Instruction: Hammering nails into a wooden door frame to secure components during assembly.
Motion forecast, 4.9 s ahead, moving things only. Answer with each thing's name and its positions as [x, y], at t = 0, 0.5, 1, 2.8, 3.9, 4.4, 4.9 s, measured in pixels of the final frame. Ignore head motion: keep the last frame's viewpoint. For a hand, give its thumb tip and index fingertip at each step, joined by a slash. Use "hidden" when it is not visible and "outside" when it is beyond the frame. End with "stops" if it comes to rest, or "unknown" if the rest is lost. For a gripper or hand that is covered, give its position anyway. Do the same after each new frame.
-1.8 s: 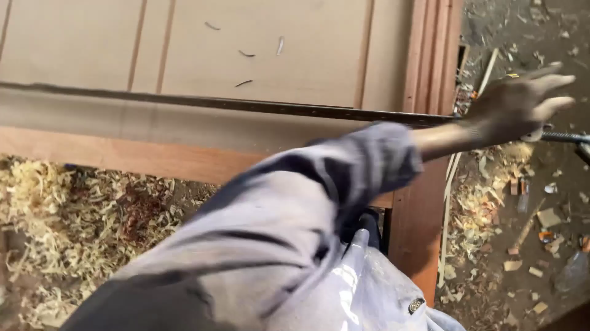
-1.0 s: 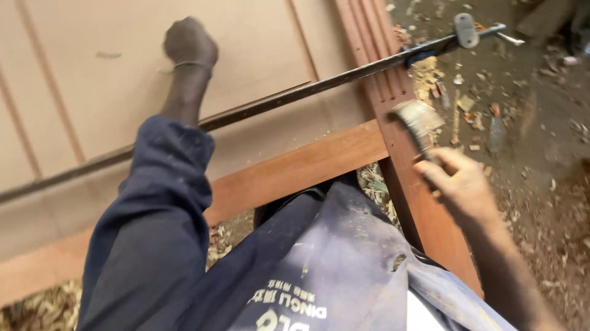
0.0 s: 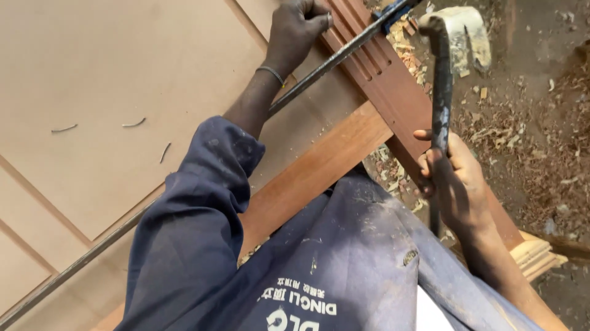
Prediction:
claw hammer with metal handle: [442, 97] [417, 97] [376, 54] [372, 54] [373, 55] [398, 35] [487, 20]
left hand: [330, 12]/[327, 18] [327, 15]/[322, 22] [327, 23]/[322, 30] [312, 30]/outside outside/[243, 3] outside outside/[243, 10]
right hand: [435, 150]/[418, 134] [415, 140]/[406, 136] [389, 90]/[382, 102] [392, 111]/[394, 121] [399, 102]/[393, 124] [420, 84]/[415, 108] [455, 80]/[444, 80]

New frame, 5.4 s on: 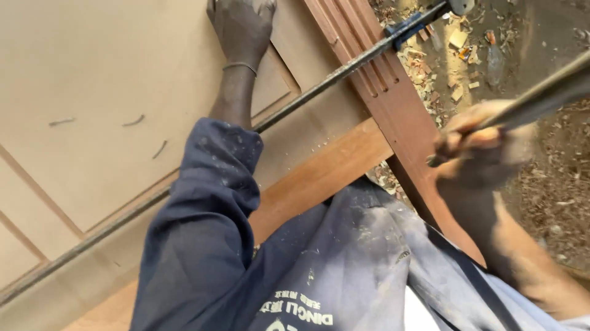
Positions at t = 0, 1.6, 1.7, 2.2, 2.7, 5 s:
claw hammer with metal handle: [530, 103] [424, 96] [441, 106] [490, 160] [492, 181] [570, 248]
bent steel nail: [62, 121] [62, 121] [67, 124] [216, 135] [416, 149] [398, 143]
right hand: [464, 133]/[447, 127] [429, 156]/[418, 168] [441, 163]/[430, 172] [474, 201]/[453, 207] [474, 222]/[455, 227] [497, 268]/[483, 252]

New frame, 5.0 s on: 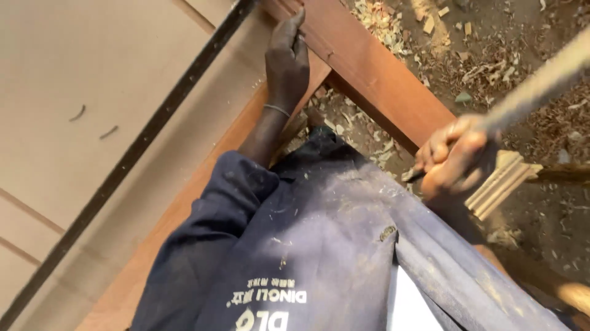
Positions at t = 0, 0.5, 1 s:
claw hammer with metal handle: [525, 97] [456, 83] [365, 86]
left hand: [301, 36]/[301, 9] [297, 37]/[299, 6] [282, 31]/outside
right hand: [463, 147]/[446, 137] [418, 146]/[408, 146] [386, 134]/[397, 133]

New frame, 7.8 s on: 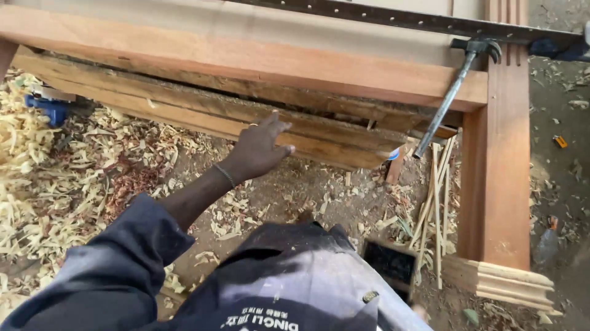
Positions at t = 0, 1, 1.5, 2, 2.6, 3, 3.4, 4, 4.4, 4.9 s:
claw hammer with metal handle: [454, 90] [454, 90] [454, 90] [454, 90] [454, 90] [454, 90] [454, 90] [452, 114] [400, 126] [391, 121]
three-compartment wooden nail box: [387, 268] [320, 37] outside outside outside stops
bent steel nail: hidden outside outside outside outside [348, 39] [373, 67] [373, 75] [379, 62] [379, 57]
left hand: [291, 150]/[290, 127] outside outside outside outside [342, 42]/[339, 44] [358, 71]/[355, 71] [361, 72]/[358, 65] [365, 65]/[361, 61] [370, 63]/[363, 57]
right hand: [408, 322]/[409, 322] outside unknown

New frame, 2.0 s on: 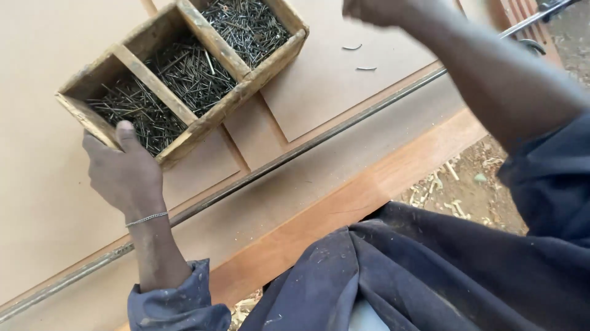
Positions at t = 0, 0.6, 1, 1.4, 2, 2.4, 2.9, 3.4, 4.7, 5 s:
claw hammer with metal handle: [531, 46] [531, 46] [531, 46] [531, 46] [525, 131] [488, 163] [472, 159] [479, 161] [463, 158] [480, 162]
three-compartment wooden nail box: [184, 78] [214, 110] stops
bent steel nail: [351, 48] [379, 111] [450, 157] [464, 152] [453, 149] [459, 140] [461, 138] [454, 137] [458, 140] [462, 140]
left hand: [120, 123]/[95, 132] [376, 133]/[369, 129] [440, 160]/[436, 162] [447, 161]/[445, 163] [432, 148]/[433, 148] [437, 143]/[443, 149] [444, 141]/[448, 148] [430, 140]/[433, 142] [438, 143]/[447, 150] [440, 144]/[443, 144]

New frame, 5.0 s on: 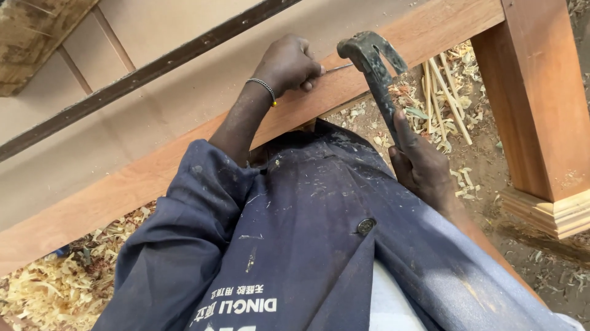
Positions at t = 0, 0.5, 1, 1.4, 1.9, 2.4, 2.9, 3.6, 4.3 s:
claw hammer with metal handle: [385, 103] [400, 90] [389, 76] [378, 84] [420, 89] [415, 89] [390, 109] [377, 126] [374, 95]
bent steel nail: [337, 68] [339, 67] outside outside hidden hidden hidden hidden hidden
bent steel nail: outside outside outside outside [283, 34] [327, 86] stops
left hand: [318, 74]/[315, 72] [328, 64]/[320, 70] [321, 68]/[315, 64] outside outside [317, 80]/[308, 89] [315, 80]/[301, 79] [312, 85]/[300, 82] [321, 96]/[312, 95]
right hand: [394, 147]/[403, 120] [401, 137]/[416, 99] [394, 122]/[401, 79] [382, 125]/[391, 79] [412, 131]/[432, 87] [412, 132]/[425, 90] [395, 160]/[408, 125] [386, 168]/[395, 140] [372, 144]/[381, 123]

